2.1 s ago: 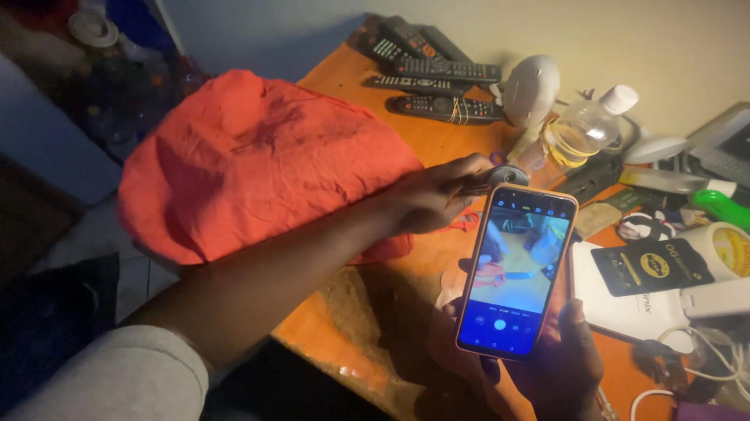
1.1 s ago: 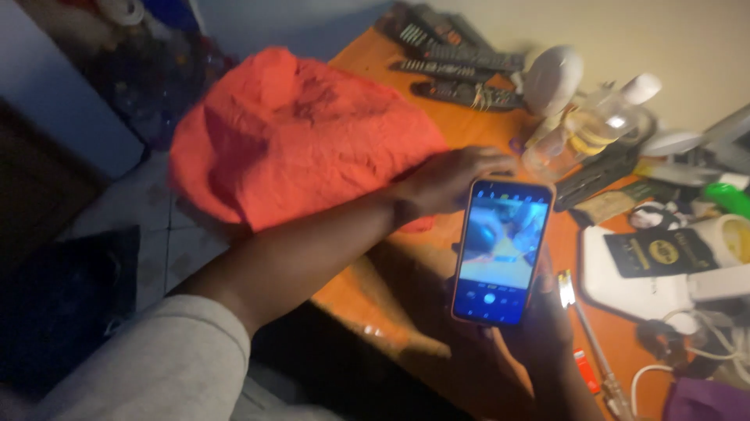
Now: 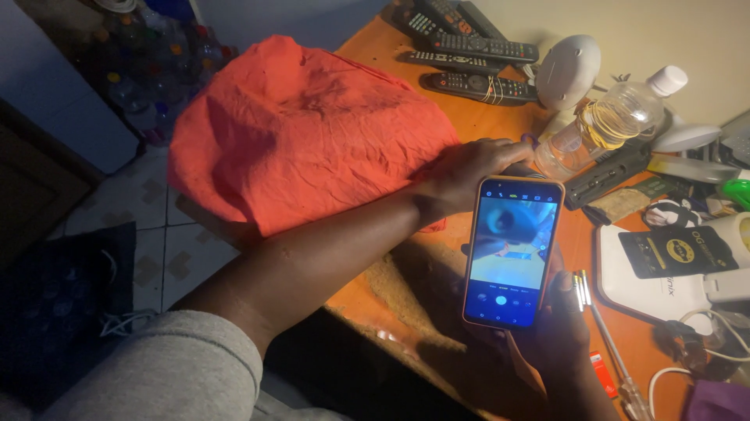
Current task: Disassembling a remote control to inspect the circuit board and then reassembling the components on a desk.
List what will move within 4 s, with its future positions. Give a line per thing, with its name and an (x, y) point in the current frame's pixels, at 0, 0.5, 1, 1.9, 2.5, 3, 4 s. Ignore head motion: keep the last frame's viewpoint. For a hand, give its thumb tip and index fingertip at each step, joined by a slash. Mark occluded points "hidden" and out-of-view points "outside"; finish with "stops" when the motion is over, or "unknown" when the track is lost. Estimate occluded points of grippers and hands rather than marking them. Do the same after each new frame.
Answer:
black remote with coloured buttons: (516, 171) (519, 170) (520, 170) (535, 171) (531, 175) (530, 176) (522, 152)
left hand: (531, 191)/(518, 176) (538, 188)/(519, 172) (538, 199)/(514, 175) (527, 225)/(555, 166) (538, 193)/(551, 176) (546, 186)/(537, 179) (529, 176)/(529, 164)
right hand: (566, 276)/(520, 229) (569, 276)/(521, 224) (563, 277)/(518, 223) (555, 274)/(514, 227) (541, 242)/(494, 231) (559, 284)/(513, 233) (537, 281)/(501, 237)

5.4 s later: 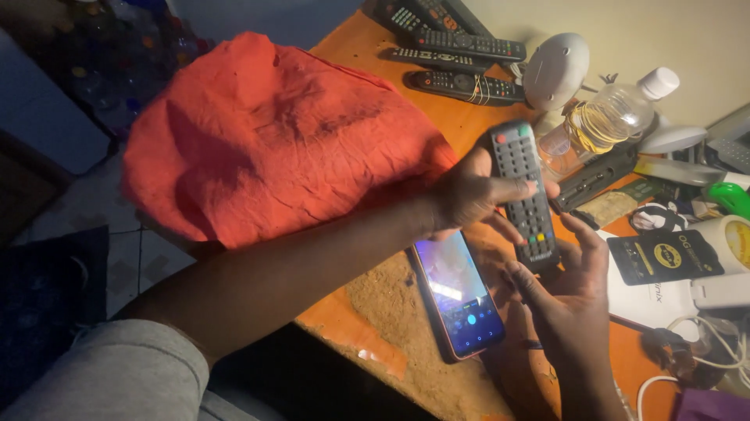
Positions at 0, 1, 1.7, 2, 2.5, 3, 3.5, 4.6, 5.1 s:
black remote with coloured buttons: (524, 195) (606, 265) (576, 199) (582, 206) (566, 233) (565, 242) (558, 238) (560, 217) (572, 200)
left hand: (535, 187)/(544, 177) (573, 288)/(601, 241) (557, 219)/(560, 213) (557, 227)/(555, 231) (551, 254)/(528, 258) (550, 266)/(530, 262) (545, 260)/(521, 259) (535, 239)/(528, 225) (533, 230)/(520, 214)
right hand: (513, 269)/(559, 223) (617, 255)/(576, 246) (613, 244)/(575, 234) (587, 246)/(608, 229) (581, 241)/(621, 222) (594, 250)/(621, 225) (577, 247)/(609, 221) (572, 255)/(571, 235) (490, 388)/(471, 371)

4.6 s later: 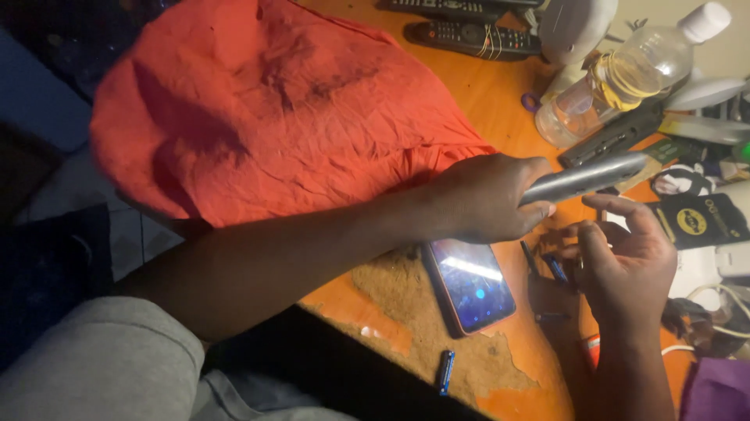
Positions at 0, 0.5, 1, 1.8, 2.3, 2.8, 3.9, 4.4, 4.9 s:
black remote with coloured buttons: (579, 180) (595, 161) (587, 169) (561, 174) (556, 162) (513, 155) (550, 164) (574, 146) (568, 148)
left hand: (550, 205)/(542, 189) (548, 195)/(534, 178) (549, 186)/(544, 165) (506, 165)/(556, 151) (578, 140)/(526, 117) (552, 133)/(519, 81) (584, 173)/(571, 144) (565, 203)/(584, 60) (588, 165)/(531, 72)
right hand: (590, 222)/(589, 199) (497, 361)/(477, 344) (493, 359)/(496, 360) (623, 213)/(605, 181) (563, 225)/(596, 182) (550, 247)/(541, 209) (520, 253)/(523, 226) (540, 243)/(545, 224) (568, 227)/(599, 194)

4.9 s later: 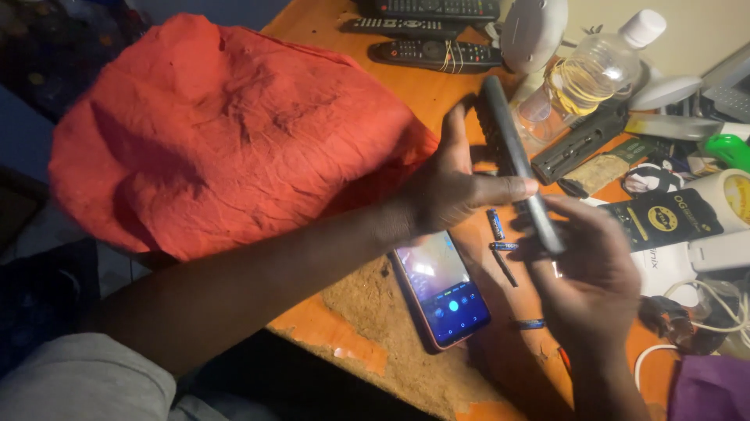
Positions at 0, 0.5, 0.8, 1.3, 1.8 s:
black remote with coloured buttons: (518, 164) (546, 218) (547, 213) (539, 221) (537, 224)
left hand: (532, 180)/(480, 92) (538, 229)/(526, 243) (544, 217)/(508, 242) (539, 222)/(500, 252) (541, 216)/(512, 256)
right hand: (526, 240)/(551, 206) (582, 235)/(608, 195) (583, 224)/(620, 200) (574, 230)/(608, 206) (574, 229)/(607, 207)

